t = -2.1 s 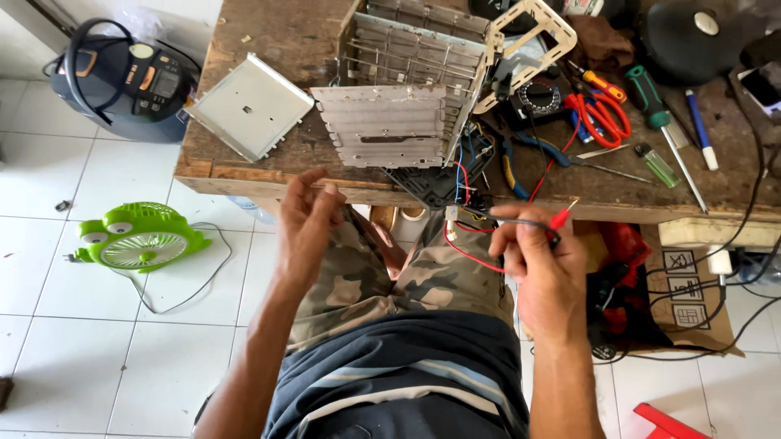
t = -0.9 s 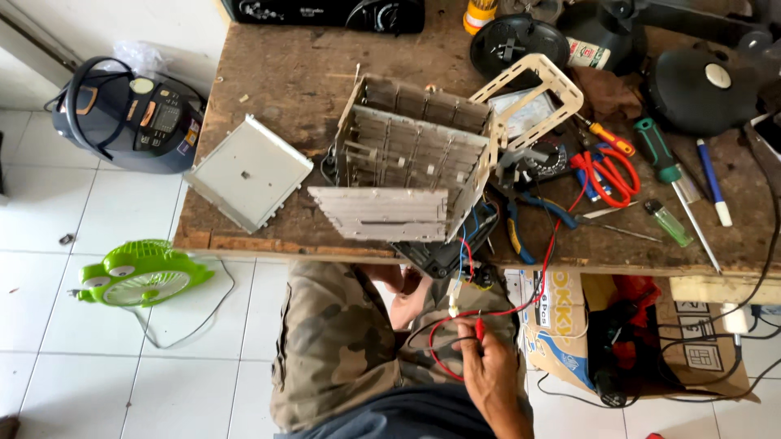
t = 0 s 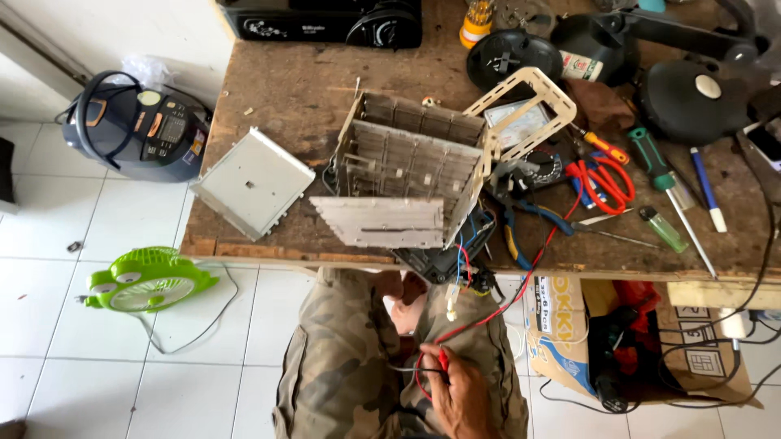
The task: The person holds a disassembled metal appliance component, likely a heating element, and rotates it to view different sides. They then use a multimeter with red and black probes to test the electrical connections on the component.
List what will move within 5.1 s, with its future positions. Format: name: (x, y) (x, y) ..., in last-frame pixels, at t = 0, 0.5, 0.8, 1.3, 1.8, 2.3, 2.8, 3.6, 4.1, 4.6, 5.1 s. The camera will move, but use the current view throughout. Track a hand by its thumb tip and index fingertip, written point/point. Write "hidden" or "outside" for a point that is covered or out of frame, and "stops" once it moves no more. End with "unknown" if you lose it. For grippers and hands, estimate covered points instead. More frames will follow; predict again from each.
red multimeter probe: (443, 359) (460, 354) (457, 357) (497, 381) (504, 362) (487, 358) (486, 351) (494, 346) stops
black multimeter probe: (443, 376) (457, 370) (455, 373) (494, 398) (501, 377) (486, 374) (484, 367) (492, 362) stops
right hand: (430, 364)/(423, 353) (448, 365)/(434, 355) (442, 369)/(430, 360) (478, 391)/(472, 379) (489, 373)/(494, 367) (474, 368)/(481, 363) (473, 364)/(479, 358) (480, 359)/(490, 349) stops

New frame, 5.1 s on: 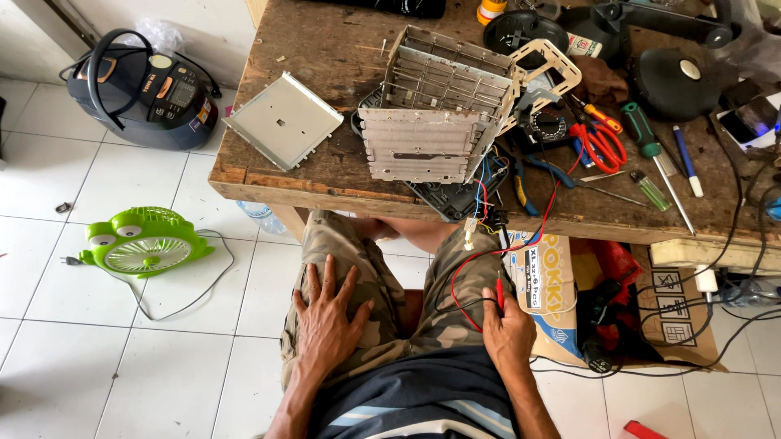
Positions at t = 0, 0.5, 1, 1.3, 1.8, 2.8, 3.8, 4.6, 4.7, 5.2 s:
red multimeter probe: (500, 293) (500, 293) (501, 293) (501, 293) (501, 293) (512, 300) stops
black multimeter probe: (498, 307) (498, 307) (499, 307) (499, 307) (499, 308) (510, 317) (513, 318) (517, 318) (515, 317) (511, 314)
left hand: (372, 310)/(356, 274) (371, 311)/(356, 274) (371, 311)/(356, 274) (371, 311)/(356, 274) (371, 311)/(356, 274) (394, 340)/(384, 304) stops
right hand: (487, 301)/(494, 296) (487, 301)/(492, 298) (488, 301)/(492, 297) (487, 300)/(492, 299) (487, 300)/(492, 302) (499, 308)/(501, 308) (502, 308)/(501, 317) (505, 308)/(504, 315) (503, 307)/(501, 313) (497, 305)/(495, 306)

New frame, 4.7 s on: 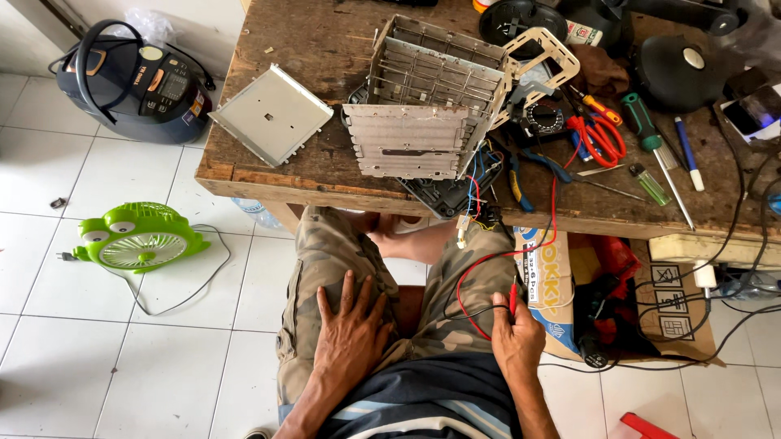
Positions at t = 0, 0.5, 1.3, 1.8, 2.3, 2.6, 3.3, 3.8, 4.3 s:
red multimeter probe: (512, 299) (508, 296) hidden hidden (495, 279) (474, 285) (393, 297) (321, 274) (323, 196)
black multimeter probe: (510, 315) (506, 312) hidden hidden hidden (477, 305) (467, 313) (519, 308) (596, 186)
left hand: (390, 332)/(384, 302) (388, 332)/(382, 300) (368, 244)/(340, 215) (357, 228)/(333, 215) (357, 235)/(333, 214) (394, 291)/(390, 241) (395, 295)/(393, 283) (335, 259)/(337, 260) (334, 181)/(334, 164)

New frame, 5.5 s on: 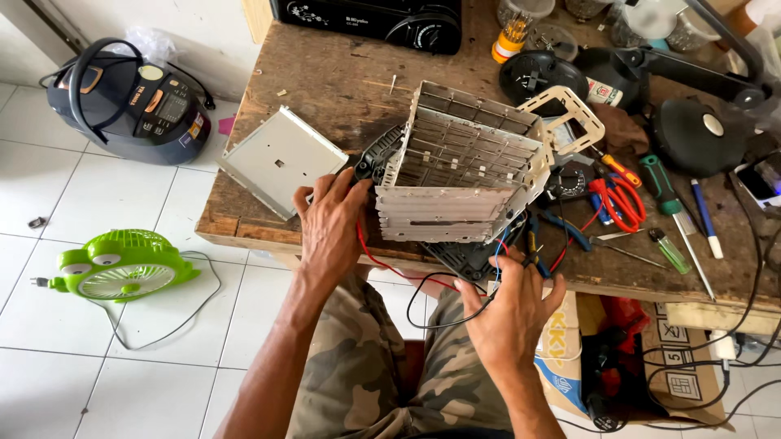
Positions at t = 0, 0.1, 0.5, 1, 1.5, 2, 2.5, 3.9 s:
red multimeter probe: (360, 228) (361, 232) (359, 251) (359, 254) (354, 261) (336, 258) (334, 247) (347, 217)
black multimeter probe: (498, 278) (500, 279) (512, 265) (526, 234) (524, 236) (523, 251) (546, 282) (405, 286)
left hand: (362, 209)/(372, 192) (355, 222)/(365, 196) (340, 249)/(354, 225) (347, 260)/(360, 247) (356, 249)/(356, 231) (345, 249)/(335, 224) (346, 243)/(357, 220) (366, 210)/(373, 205)
right hand: (461, 292)/(496, 270) (465, 291)/(497, 266) (483, 276)/(508, 246) (497, 251)/(514, 224) (493, 253)/(510, 220) (484, 265)/(506, 211) (552, 289)/(538, 257) (396, 286)/(394, 260)

